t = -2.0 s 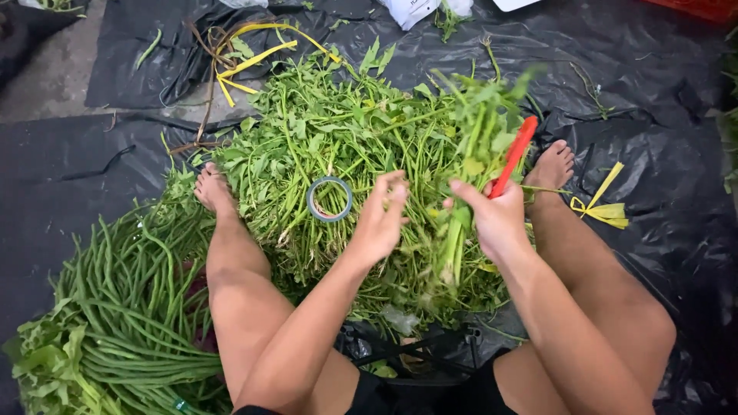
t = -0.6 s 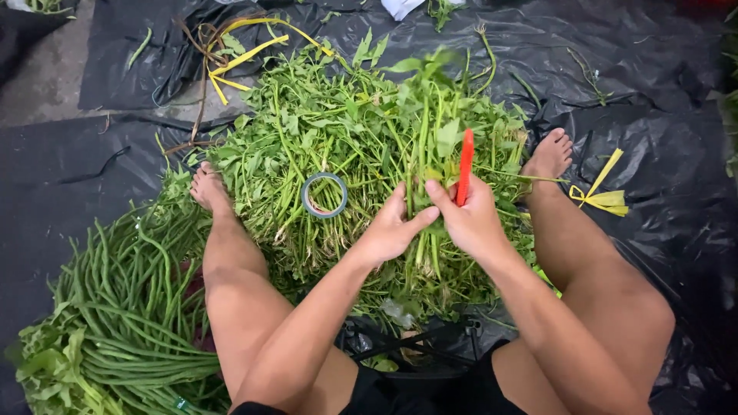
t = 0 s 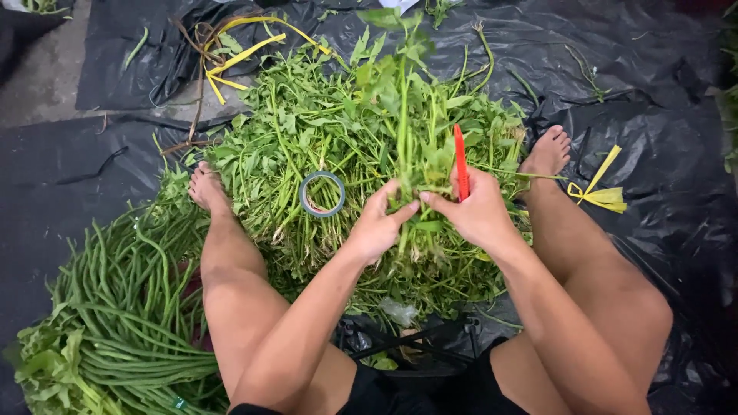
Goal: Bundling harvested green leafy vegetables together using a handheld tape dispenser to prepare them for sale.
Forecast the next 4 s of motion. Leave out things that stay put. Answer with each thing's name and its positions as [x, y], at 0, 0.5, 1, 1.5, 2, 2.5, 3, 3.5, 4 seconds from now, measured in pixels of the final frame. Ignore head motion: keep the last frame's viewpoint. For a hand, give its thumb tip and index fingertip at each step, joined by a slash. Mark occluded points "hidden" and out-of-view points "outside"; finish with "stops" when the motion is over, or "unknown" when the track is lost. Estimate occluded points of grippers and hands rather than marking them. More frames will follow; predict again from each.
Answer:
red utility knife: [460, 164] [495, 149] [480, 150] [475, 149] [479, 161] [452, 175] [466, 167] [482, 160] [494, 152]
bunch of leafy green stems: [417, 156] [457, 186] [439, 170] [438, 171] [443, 143] [412, 155] [426, 149] [444, 145] [456, 139]
bare green stem: hidden hidden hidden hidden hidden [371, 193] [384, 182] [382, 180] [372, 186]
left hand: [419, 204]/[417, 180] [328, 154]/[328, 143] [411, 208]/[427, 181] [424, 218]/[434, 188] [382, 174]/[399, 186] [360, 168]/[372, 163] [384, 176]/[397, 177] [382, 169]/[392, 174] [364, 163]/[386, 178]
right hand: [428, 198]/[455, 198] [447, 186]/[479, 180] [439, 174]/[458, 180] [423, 185]/[452, 180] [416, 188]/[455, 185] [402, 200]/[432, 197] [411, 194]/[447, 189] [424, 186]/[459, 181] [434, 176]/[472, 174]

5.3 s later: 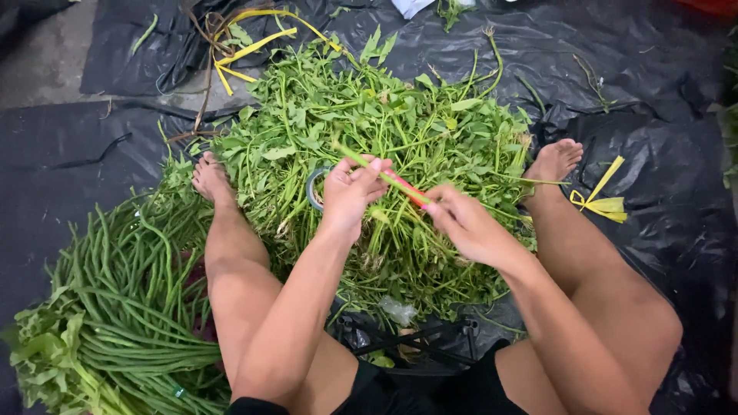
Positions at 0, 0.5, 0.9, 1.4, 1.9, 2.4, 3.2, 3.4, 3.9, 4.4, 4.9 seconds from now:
red utility knife: [407, 191] [407, 191] [407, 191] [407, 191] [407, 191] [407, 191] [404, 190] [404, 189] [407, 184] [378, 199] [424, 170]
bare green stem: [383, 174] [370, 158] [400, 181] [423, 221] [409, 305] hidden hidden hidden hidden hidden hidden
left hand: [378, 162]/[373, 158] [359, 154]/[356, 148] [411, 178]/[409, 172] [422, 249]/[419, 244] [394, 252]/[382, 217] [377, 223]/[366, 229] [393, 227]/[381, 211] [397, 220]/[373, 198] [403, 231]/[381, 199] [365, 231]/[362, 224] [355, 235]/[351, 245]
right hand: [432, 205]/[422, 208] [437, 190]/[445, 192] [419, 211]/[425, 192] [422, 220]/[411, 199] [413, 285]/[420, 286] [427, 100]/[485, 39] [402, 220]/[415, 214] [411, 215]/[415, 219] [411, 211]/[413, 210] [365, 232]/[391, 222] [401, 209]/[420, 207]

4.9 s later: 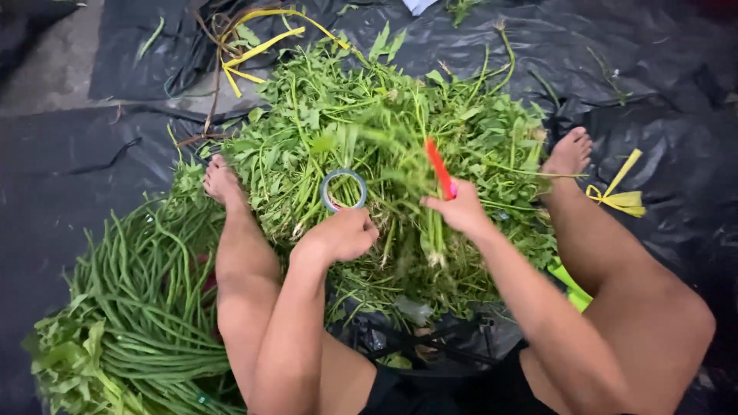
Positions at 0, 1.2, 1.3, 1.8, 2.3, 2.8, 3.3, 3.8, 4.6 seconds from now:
red utility knife: [441, 168] [523, 158] [519, 161] [572, 144] [607, 135] [504, 166] [542, 154] [570, 139] [455, 191]
bunch of leafy green stems: [421, 184] [480, 163] [474, 163] [500, 159] [358, 161] [427, 166] [489, 172] [505, 167] [403, 164]
left hand: [375, 236]/[370, 246] [458, 203]/[455, 181] [459, 205]/[462, 186] [430, 194]/[433, 187] [367, 156]/[377, 149] [441, 181]/[441, 165] [458, 207]/[460, 199] [471, 208]/[457, 188] [426, 174]/[442, 166]
right hand: [418, 208]/[437, 206] [467, 197]/[505, 202] [458, 202]/[499, 203] [475, 180]/[521, 185] [507, 162]/[549, 174] [456, 197]/[486, 215] [470, 178]/[506, 191] [493, 168]/[528, 183] [431, 220]/[438, 199]

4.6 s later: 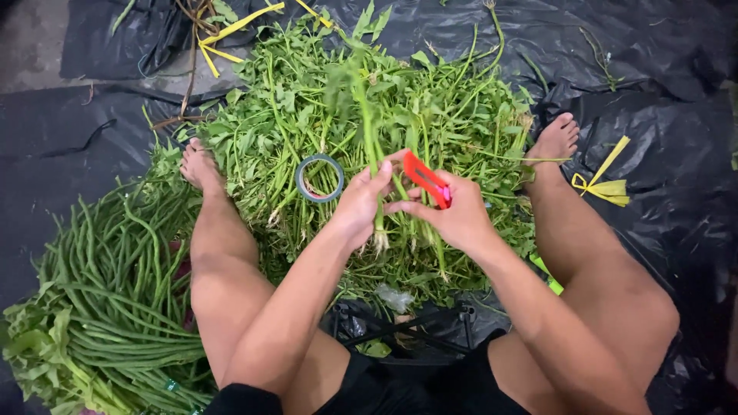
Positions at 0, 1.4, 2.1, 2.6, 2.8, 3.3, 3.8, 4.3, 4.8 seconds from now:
red utility knife: [427, 180] [455, 159] [501, 145] [464, 163] [431, 182] [500, 150] [443, 154] [405, 185] [391, 195]
bunch of leafy green stems: [372, 150] [405, 162] [406, 162] [406, 153] [395, 157] [391, 158] [405, 159] [357, 156] [320, 138]
left hand: [396, 162]/[414, 153] [432, 192]/[427, 193] [426, 203]/[424, 192] [408, 180]/[426, 188] [400, 176]/[422, 192] [404, 170]/[415, 187] [420, 199]/[424, 194] [369, 158]/[380, 152] [333, 146]/[349, 139]
right hand: [400, 210]/[409, 187] [422, 172]/[426, 186] [450, 160]/[463, 176] [419, 187]/[449, 202] [401, 195]/[408, 191] [450, 165]/[439, 173] [415, 179]/[400, 167] [402, 207]/[412, 207] [400, 207]/[406, 207]

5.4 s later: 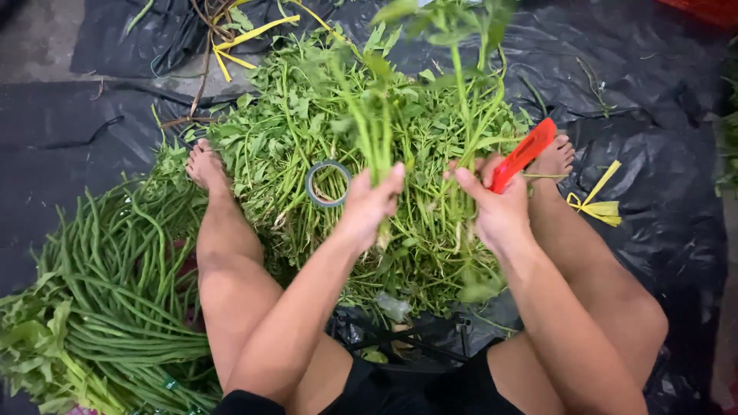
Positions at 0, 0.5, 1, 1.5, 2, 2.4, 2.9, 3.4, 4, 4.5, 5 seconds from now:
red utility knife: [522, 154] [444, 180] [446, 168] [471, 156] [552, 132] [489, 162] [517, 171] [462, 188] [537, 147] [458, 228] [473, 214]
bunch of leafy green stems: [375, 144] [402, 152] [399, 157] [363, 147] [301, 136] [396, 173] [397, 163] [403, 171] [408, 211] [412, 229] [425, 218]
small handful of leafy stems: [473, 133] [423, 175] [433, 186] [449, 165] [491, 139] [464, 146] [474, 155] hidden hidden hidden hidden
left hand: [401, 166]/[404, 174] [426, 178]/[429, 186] [410, 169]/[420, 184] [376, 152]/[383, 155] [298, 122]/[316, 128] [433, 191]/[423, 195] [425, 181]/[422, 188] [433, 183]/[435, 192] [422, 228]/[420, 231] [417, 247]/[417, 253] [404, 193]/[404, 197]
right hand: [463, 170]/[492, 187] [412, 203]/[436, 202] [422, 190]/[440, 200] [438, 179]/[458, 184] [488, 161]/[515, 182] [447, 184]/[463, 193] [477, 168]/[479, 176] [428, 192]/[420, 179] [483, 161]/[468, 184] [420, 250]/[452, 238] [437, 232]/[473, 226]

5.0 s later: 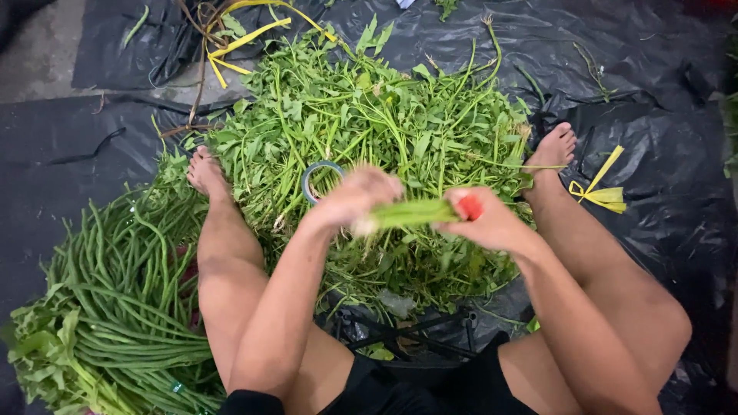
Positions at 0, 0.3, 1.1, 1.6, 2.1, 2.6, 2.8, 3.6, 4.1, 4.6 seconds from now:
red utility knife: [468, 207] [538, 156] [529, 179] [572, 179] [589, 197] [596, 203] [596, 196] [581, 160] [583, 195] [657, 162]
bunch of leafy green stems: [421, 213] [471, 174] [410, 220] [417, 210] [413, 199] [386, 197] [365, 186] [306, 175] [327, 194] [316, 204]
long leafy green stem: hidden hidden hidden [511, 154] [513, 154] [515, 157] [516, 156] [486, 160] [496, 160] [569, 135]
left hand: [398, 190]/[400, 194] [365, 147]/[371, 159] [437, 206]/[432, 218] [437, 216]/[435, 212] [428, 198]/[438, 181] [369, 176]/[385, 189] [334, 164]/[350, 172] [237, 138]/[259, 172] [324, 161]/[313, 173] [280, 176]/[288, 183]
right hand: [434, 228]/[469, 219] [455, 174]/[478, 185] [438, 187]/[465, 206] [487, 165]/[495, 186] [491, 159]/[506, 182] [506, 154]/[516, 176] [509, 151]/[517, 174] [497, 151]/[508, 169] [493, 158]/[509, 179] [569, 127]/[582, 151]

